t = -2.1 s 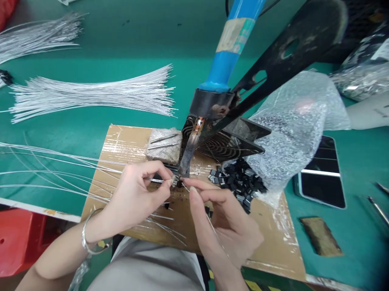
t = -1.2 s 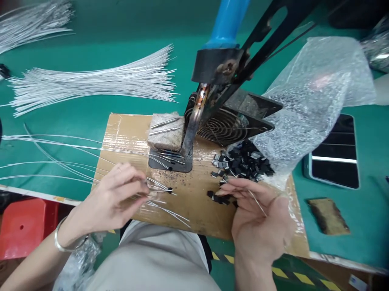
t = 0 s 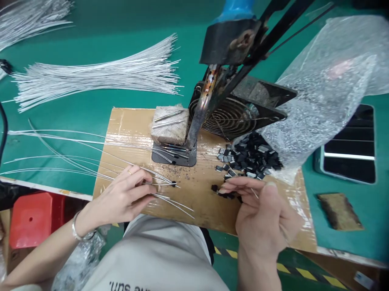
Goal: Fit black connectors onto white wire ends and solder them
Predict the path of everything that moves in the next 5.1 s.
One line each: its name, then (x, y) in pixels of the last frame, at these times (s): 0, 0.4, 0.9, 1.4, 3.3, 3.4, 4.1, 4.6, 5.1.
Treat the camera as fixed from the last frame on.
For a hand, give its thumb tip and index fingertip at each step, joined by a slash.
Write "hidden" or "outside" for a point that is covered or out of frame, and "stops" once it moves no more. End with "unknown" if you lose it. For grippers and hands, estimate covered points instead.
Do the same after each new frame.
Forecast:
thin silver solder wire: (254, 193) (251, 197) (251, 197) (251, 197) (211, 220) (210, 223) (215, 223) (217, 218) (213, 218)
pair of white wires: (100, 175) (101, 176) (100, 177) (103, 180) (94, 192) (97, 191) (84, 175) (84, 182) (82, 177)
left hand: (152, 194)/(157, 194) (152, 188)/(159, 188) (160, 183)/(164, 183) (166, 169)/(173, 170) unknown
right hand: (269, 183)/(234, 182) (262, 188)/(228, 186) (260, 189)/(228, 188) (261, 189)/(227, 188) (190, 209)/(183, 213) (185, 208)/(180, 217) (187, 209)/(186, 221) (190, 202)/(189, 213) (183, 202)/(182, 212)

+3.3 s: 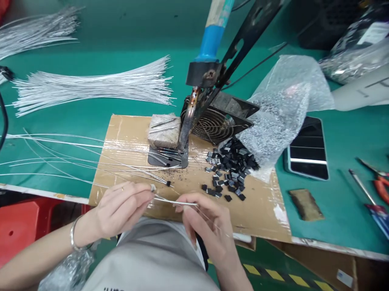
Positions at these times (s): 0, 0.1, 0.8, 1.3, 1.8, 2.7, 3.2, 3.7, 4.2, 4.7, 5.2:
thin silver solder wire: (202, 213) (200, 215) (205, 215) (206, 211) (203, 211) (233, 187) (227, 193) (213, 193) (207, 196) (208, 198) (215, 198)
pair of white wires: (100, 185) (101, 186) (91, 171) (91, 177) (89, 173) (95, 156) (98, 156) stops
small black connector: hidden hidden hidden hidden hidden (213, 166) (196, 174) (182, 177) (176, 178) (176, 178) (185, 181)
right hand: (184, 203)/(178, 209) (179, 202)/(175, 213) (181, 205)/(180, 216) (183, 198)/(183, 208) (178, 198)/(177, 208) (213, 168)/(214, 169) (196, 174)/(197, 174) (184, 178)/(184, 180) (177, 181)/(175, 180) (178, 181)/(176, 183) (185, 178)/(183, 179)

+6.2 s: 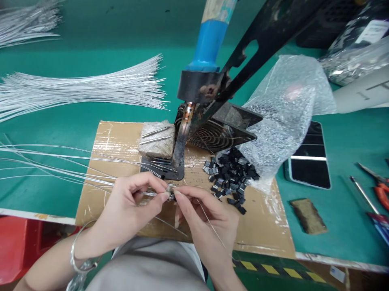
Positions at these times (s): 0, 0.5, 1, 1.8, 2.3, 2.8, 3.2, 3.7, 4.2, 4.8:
thin silver solder wire: (206, 217) (196, 190) (211, 222) (212, 210) (213, 210) (212, 209) (213, 210) (212, 211) (210, 211) (207, 212)
pair of white wires: (80, 176) (80, 175) (82, 169) (86, 164) (86, 163) (85, 163) stops
small black connector: (172, 194) (175, 191) (175, 179) (176, 172) stops
left hand: (167, 193)/(168, 199) (169, 188)/(168, 195) (168, 178)/(168, 185) (167, 169)/(167, 174) stops
right hand: (176, 193)/(174, 194) (205, 193)/(193, 174) (190, 194)/(194, 205) (191, 181)/(194, 196) (194, 179)/(196, 195) (192, 180)/(196, 195) (192, 180)/(196, 195) (192, 178)/(196, 194) (192, 180)/(194, 196) (188, 183)/(193, 198)

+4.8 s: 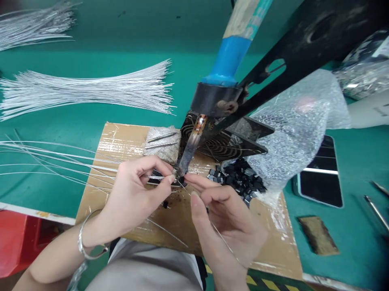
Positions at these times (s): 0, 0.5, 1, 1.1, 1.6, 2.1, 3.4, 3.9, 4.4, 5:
thin silver solder wire: (213, 226) (213, 226) (212, 227) (212, 227) (211, 225) (210, 225) (207, 227) stops
right hand: (193, 193)/(198, 209) (194, 192)/(199, 208) (193, 194)/(198, 208) (194, 194)/(198, 208) (191, 193)/(196, 207) (190, 193)/(195, 206) (190, 193)/(192, 206) (185, 194)/(190, 204) (185, 196)/(190, 205) (183, 196)/(188, 203)

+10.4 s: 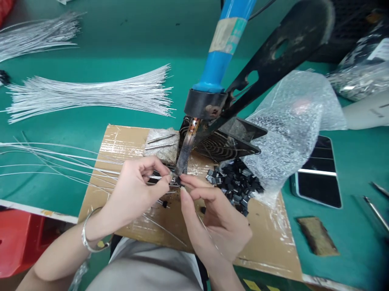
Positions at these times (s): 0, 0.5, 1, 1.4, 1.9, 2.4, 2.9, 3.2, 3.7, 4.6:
thin silver solder wire: (205, 226) (284, 226) (271, 226) (273, 228) (223, 282) (212, 277) (210, 260) (207, 255) (199, 241) (257, 251)
pair of white wires: (89, 167) (83, 167) (72, 165) (77, 167) stops
small black connector: (178, 181) (166, 193) (157, 194) (157, 193) (157, 193) (157, 193) (157, 193) (157, 193) (157, 193) hidden
pair of white wires: (93, 185) (93, 185) (93, 185) (93, 185) (93, 190) (93, 193) (91, 197) (90, 198) (87, 198) (88, 180)
left hand: (169, 177)/(168, 182) (158, 188)/(159, 194) (147, 188)/(149, 189) (142, 201)/(147, 202) (140, 205)/(147, 208) (150, 211)/(157, 214) (151, 227)/(142, 246) (154, 222)/(146, 237) (148, 220)/(139, 233) (163, 203)/(163, 209)
right hand: (181, 194)/(184, 201) (328, 226)/(261, 198) (310, 222)/(248, 201) (309, 221)/(246, 205) (171, 264)/(176, 255) (177, 248)/(180, 267) (168, 244)/(176, 251) (160, 236)/(168, 243) (164, 228)/(173, 239) (227, 214)/(231, 217)

